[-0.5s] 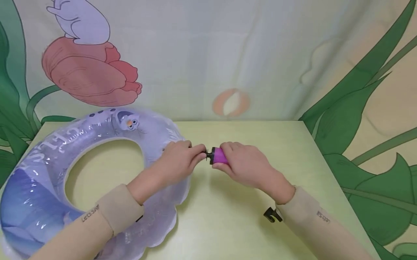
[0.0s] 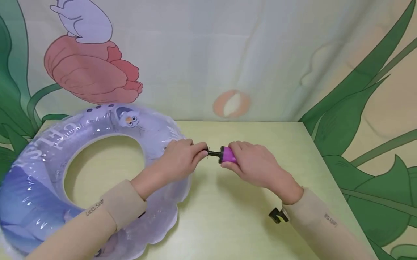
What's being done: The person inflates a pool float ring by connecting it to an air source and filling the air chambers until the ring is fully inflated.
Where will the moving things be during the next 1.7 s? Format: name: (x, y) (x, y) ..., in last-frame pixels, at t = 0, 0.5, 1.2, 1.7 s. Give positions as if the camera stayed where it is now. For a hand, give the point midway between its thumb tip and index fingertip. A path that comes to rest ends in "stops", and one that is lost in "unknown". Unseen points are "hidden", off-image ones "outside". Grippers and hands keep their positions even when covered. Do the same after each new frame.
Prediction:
purple inflatable swim ring: (98, 181) (91, 177) (97, 177) (89, 178)
pink and black hand pump: (227, 155) (236, 153) (223, 150) (237, 153)

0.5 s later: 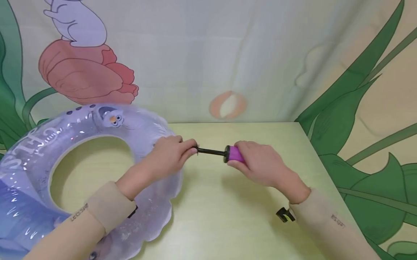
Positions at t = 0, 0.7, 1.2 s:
pink and black hand pump: (232, 154) (219, 151) (233, 153)
right hand: (224, 155) (216, 154) (226, 155)

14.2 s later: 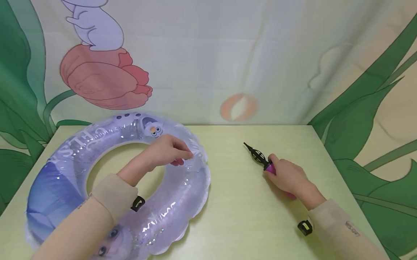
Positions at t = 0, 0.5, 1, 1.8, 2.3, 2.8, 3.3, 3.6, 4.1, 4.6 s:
pink and black hand pump: (271, 169) (279, 172) stops
left hand: (189, 153) (191, 155) (191, 157) (189, 162) stops
right hand: (256, 163) (238, 159) (202, 162) (201, 164) stops

